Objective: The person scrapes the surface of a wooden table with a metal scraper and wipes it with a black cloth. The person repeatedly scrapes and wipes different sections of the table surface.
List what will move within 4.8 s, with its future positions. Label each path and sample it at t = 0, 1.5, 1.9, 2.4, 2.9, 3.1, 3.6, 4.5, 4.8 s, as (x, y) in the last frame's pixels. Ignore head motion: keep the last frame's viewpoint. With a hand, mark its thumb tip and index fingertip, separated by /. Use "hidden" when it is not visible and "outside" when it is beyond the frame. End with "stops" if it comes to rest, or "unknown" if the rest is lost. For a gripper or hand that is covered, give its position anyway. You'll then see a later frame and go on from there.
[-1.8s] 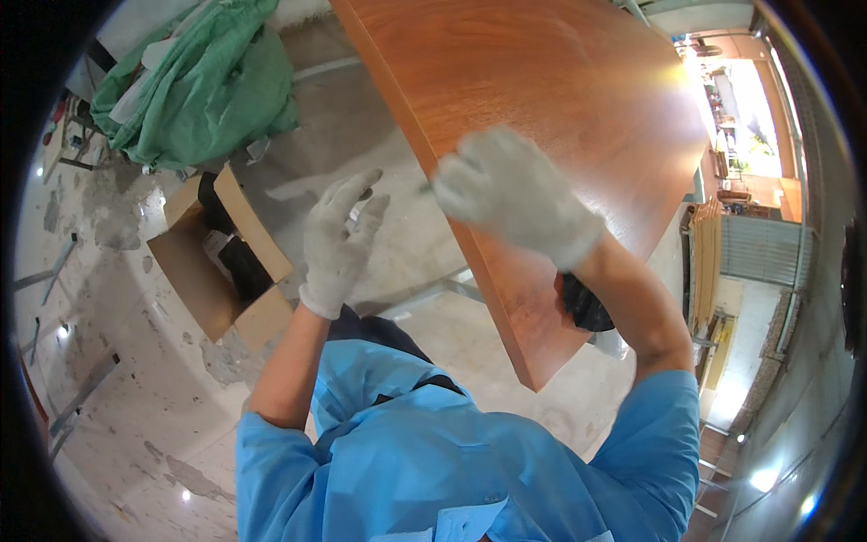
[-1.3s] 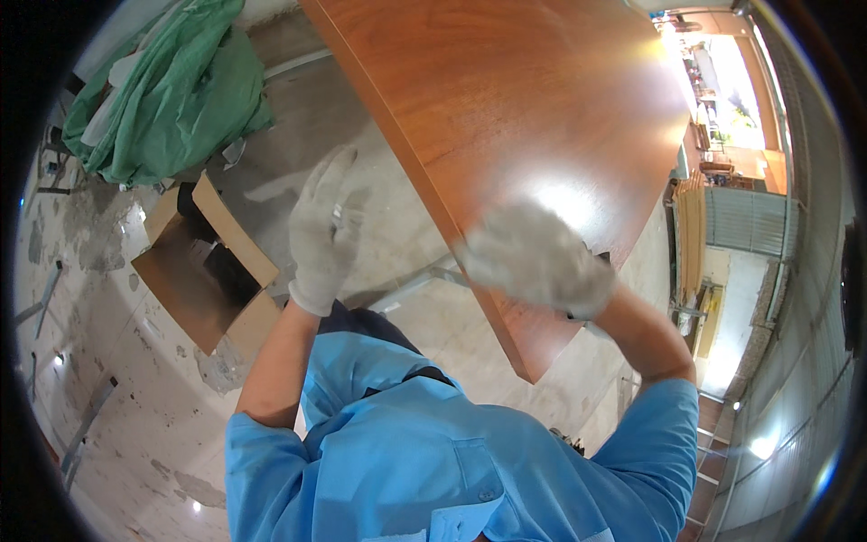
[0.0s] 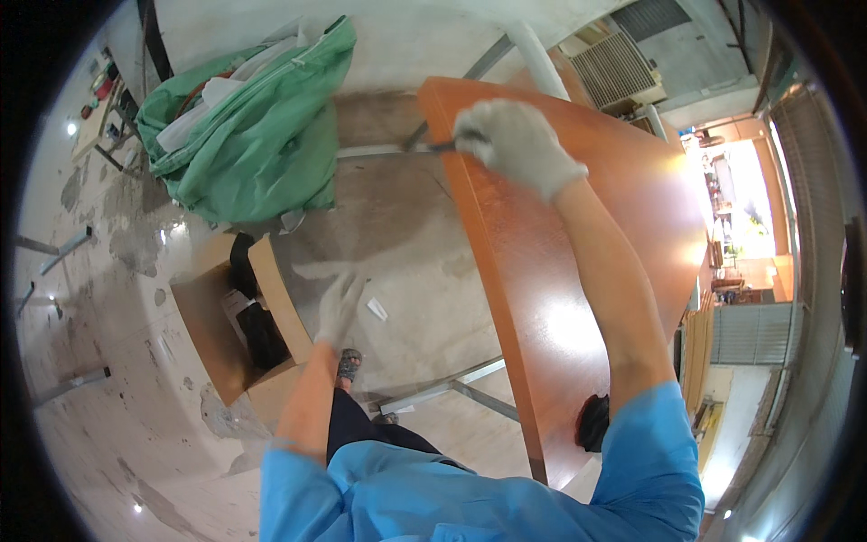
small flat metal scraper: (447, 145) hidden hidden hidden hidden hidden (563, 491) (550, 431) (551, 431)
left hand: (359, 282)/(355, 272) (531, 456)/(537, 431) (490, 497)/(500, 479) (467, 460)/(462, 445) (444, 461)/(439, 446) (462, 465)/(457, 448) (526, 473)/(533, 448) (479, 471)/(475, 455) (460, 469)/(454, 453)
right hand: (462, 142)/(465, 137) (575, 497)/(574, 495) (567, 451)/(568, 446) (551, 456)/(547, 457) (547, 486)/(547, 482) (537, 500)/(532, 498) (570, 495)/(575, 495) (555, 439)/(555, 436) (558, 437)/(559, 435)

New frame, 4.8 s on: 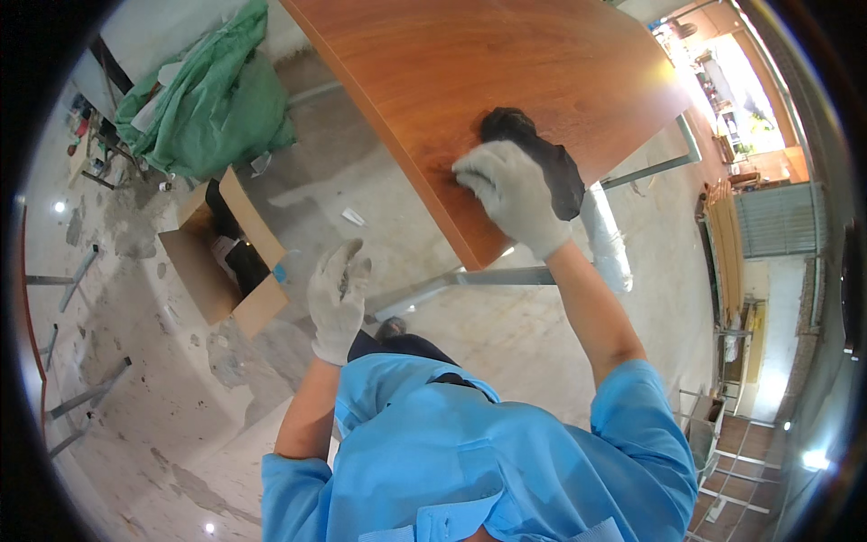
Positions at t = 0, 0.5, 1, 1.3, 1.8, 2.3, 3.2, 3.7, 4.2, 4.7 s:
small flat metal scraper: (451, 169) (461, 271) (456, 272) (454, 272) (471, 276) (504, 278) (518, 282) (577, 286) (527, 263) (418, 306)
black cloth: (536, 157) (536, 157) (536, 157) (536, 157) (536, 157) (536, 157) (536, 157) (519, 185) (281, 341) (294, 218)
left hand: (367, 263)/(357, 244) (370, 261)/(362, 241) (356, 266)/(349, 249) (343, 270)/(335, 253) (365, 250)/(359, 227) (473, 267)/(442, 212) (417, 234)/(411, 199) (531, 221)/(536, 207) (283, 321)/(275, 311) (285, 178)/(265, 162)
right hand: (469, 180)/(464, 172) (488, 273)/(478, 263) (425, 141)/(411, 137) (488, 286)/(476, 282) (499, 292)/(494, 287) (531, 290)/(526, 282) (549, 281)/(545, 277) (582, 292)/(587, 287) (521, 266)/(526, 257) (434, 319)/(434, 315)

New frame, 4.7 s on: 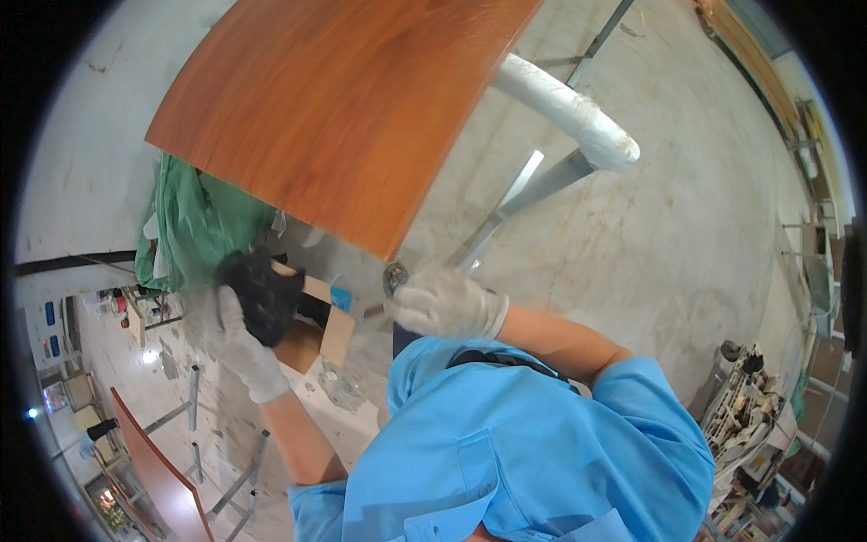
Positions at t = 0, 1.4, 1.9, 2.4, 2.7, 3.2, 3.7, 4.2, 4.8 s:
small flat metal scraper: (379, 310) (536, 232) (617, 224) (637, 173) hidden hidden hidden (491, 105) (424, 134)
black cloth: (263, 294) (306, 144) (336, 78) (495, 48) (310, 65) (312, 61) (312, 83) (351, 145) (404, 330)
left hand: (222, 287)/(213, 280) (470, 103)/(477, 61) (365, 56)/(353, 40) (489, 51)/(502, 42) (307, 65)/(305, 58) (327, 57)/(314, 50) (327, 78)/(313, 70) (392, 167)/(367, 142) (394, 311)/(390, 309)
right hand: (406, 311)/(397, 311) (534, 241)/(540, 231) (614, 235)/(619, 233) (634, 183)/(636, 177) (421, 158)/(423, 155) (404, 223)/(400, 219) (410, 246)/(407, 245) (501, 111)/(501, 105) (442, 137)/(438, 128)

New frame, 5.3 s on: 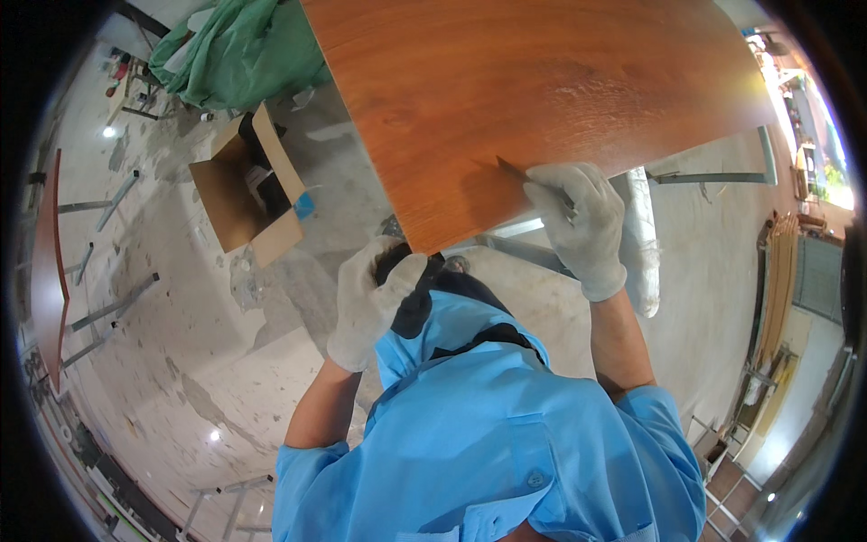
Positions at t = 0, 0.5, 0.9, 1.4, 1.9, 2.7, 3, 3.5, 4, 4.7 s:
small flat metal scraper: (516, 173) (416, 310) (493, 239) (500, 235) (515, 233) (501, 284) (463, 285) (413, 265) stops
black cloth: (409, 287) (375, 284) (408, 277) (404, 275) (471, 321) (480, 310) (436, 322) (368, 304) (360, 313) (361, 298)
left hand: (424, 257)/(412, 258) (382, 255)/(375, 248) (422, 255)/(405, 240) (425, 255)/(406, 235) (485, 312)/(422, 251) (501, 308)/(491, 287) (451, 299)/(444, 303) (397, 250)/(401, 269) (389, 251)/(394, 275) (391, 251)/(390, 265)
right hand: (532, 188)/(537, 179) (446, 316)/(431, 306) (499, 256)/(504, 236) (511, 251)/(515, 229) (523, 247)/(525, 231) (519, 268)/(515, 256) (479, 284)/(477, 273) (455, 262)/(433, 274) (457, 261)/(434, 277) (444, 263)/(424, 275)

